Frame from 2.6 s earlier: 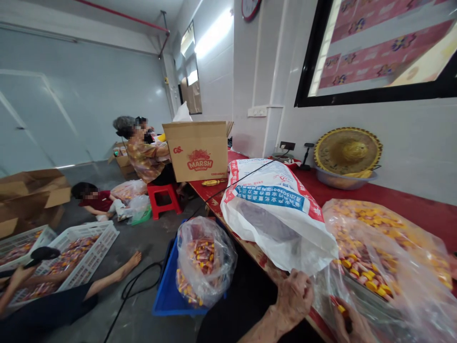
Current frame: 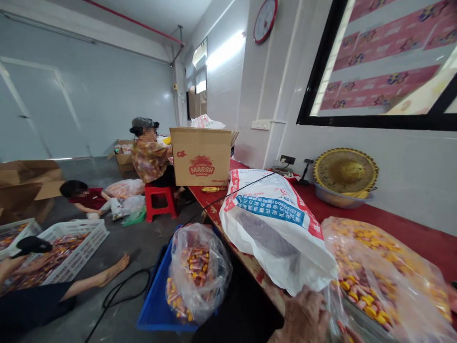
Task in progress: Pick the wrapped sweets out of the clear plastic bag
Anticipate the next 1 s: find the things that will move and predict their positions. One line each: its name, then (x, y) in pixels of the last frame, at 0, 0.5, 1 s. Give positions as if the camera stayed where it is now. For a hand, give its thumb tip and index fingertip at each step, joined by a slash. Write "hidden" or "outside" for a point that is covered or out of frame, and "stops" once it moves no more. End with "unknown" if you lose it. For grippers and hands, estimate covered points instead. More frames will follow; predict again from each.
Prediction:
small bunch of yellow and pink wrapped sweets: hidden (311, 309) (273, 257)
left hand: (322, 318)/(324, 309) (309, 294)/(307, 294) (267, 239)/(265, 244)

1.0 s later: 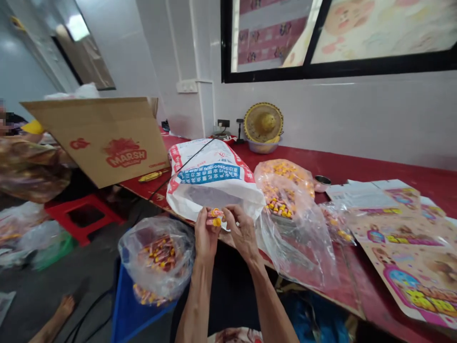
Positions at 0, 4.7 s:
small bunch of yellow and pink wrapped sweets: (214, 218) (248, 231)
left hand: (207, 205)/(208, 210) (242, 226)/(242, 223)
right hand: (225, 206)/(221, 211) (246, 209)/(240, 212)

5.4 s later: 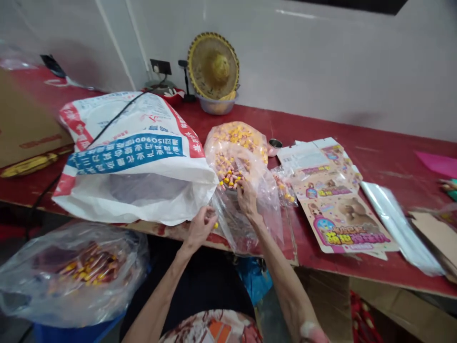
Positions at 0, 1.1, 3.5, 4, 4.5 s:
small bunch of yellow and pink wrapped sweets: (214, 224) hidden (163, 188) (201, 219) hidden
yellow and pink wrapped sweet: hidden hidden (228, 206) (209, 201) (233, 200)
left hand: (215, 216)/(214, 214) (216, 223)/(223, 216) (168, 172)/(161, 176) (207, 201)/(200, 192) (217, 209)/(219, 202)
right hand: (238, 186)/(233, 184) (230, 203)/(232, 202) (233, 206)/(226, 207) (219, 202)/(214, 204) (238, 201)/(233, 203)

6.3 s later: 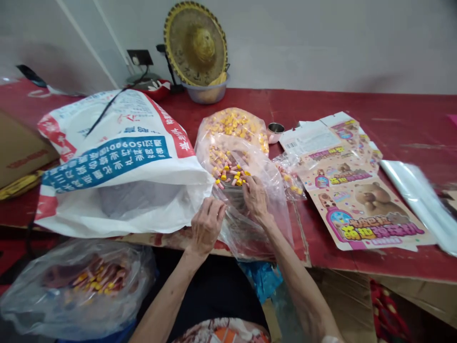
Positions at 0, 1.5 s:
left hand: (223, 207)/(223, 208) (215, 216)/(219, 212)
right hand: (244, 184)/(237, 179) (223, 215)/(233, 210)

